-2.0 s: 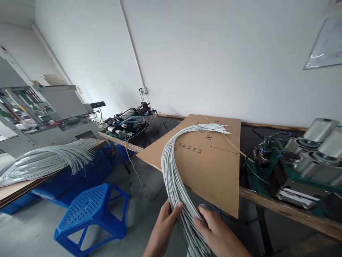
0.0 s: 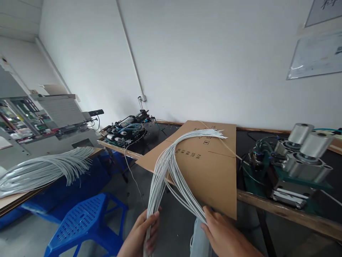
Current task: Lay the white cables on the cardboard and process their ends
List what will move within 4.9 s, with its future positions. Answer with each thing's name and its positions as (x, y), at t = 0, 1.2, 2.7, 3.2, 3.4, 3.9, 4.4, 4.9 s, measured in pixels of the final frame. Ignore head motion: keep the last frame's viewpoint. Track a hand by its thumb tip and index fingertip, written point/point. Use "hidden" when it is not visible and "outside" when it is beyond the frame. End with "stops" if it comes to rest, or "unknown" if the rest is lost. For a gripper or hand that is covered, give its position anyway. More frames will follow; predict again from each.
bundle of white cables: (169, 158) (174, 157) hidden (170, 162) (173, 163) (187, 168) (196, 165) (194, 163)
left hand: (160, 208)/(158, 219) (130, 192)/(123, 200) unknown
right hand: (206, 226)/(202, 210) (241, 178)/(241, 183) unknown

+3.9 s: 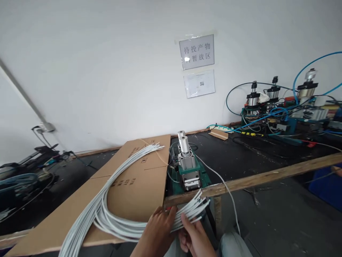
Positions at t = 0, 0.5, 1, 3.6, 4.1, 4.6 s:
bundle of white cables: (102, 211) (104, 204) (106, 201) (122, 195) (131, 185) (145, 178)
single white cable: hidden hidden hidden hidden (192, 235) (192, 248)
left hand: (166, 232)/(176, 211) (179, 231)/(178, 229) (177, 207)/(176, 217) (193, 215)/(189, 214) (193, 208)/(188, 218) (194, 217)/(189, 225)
right hand: (184, 214)/(179, 221) (180, 203)/(176, 210) (182, 203)/(178, 205) unknown

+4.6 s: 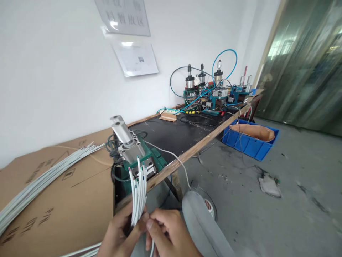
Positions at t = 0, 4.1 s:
bundle of white cables: (48, 214) outside
single white cable: (152, 247) (157, 191)
left hand: (151, 211)/(147, 223) (150, 204)/(150, 205)
right hand: (145, 218)/(151, 240) (156, 177)/(154, 183)

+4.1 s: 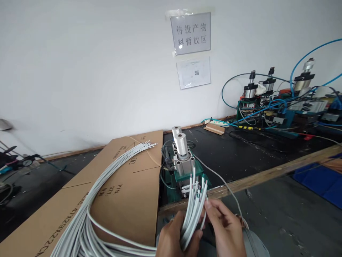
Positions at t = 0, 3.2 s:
single white cable: (204, 218) (202, 253)
right hand: (206, 200)/(200, 205) outside/(199, 250)

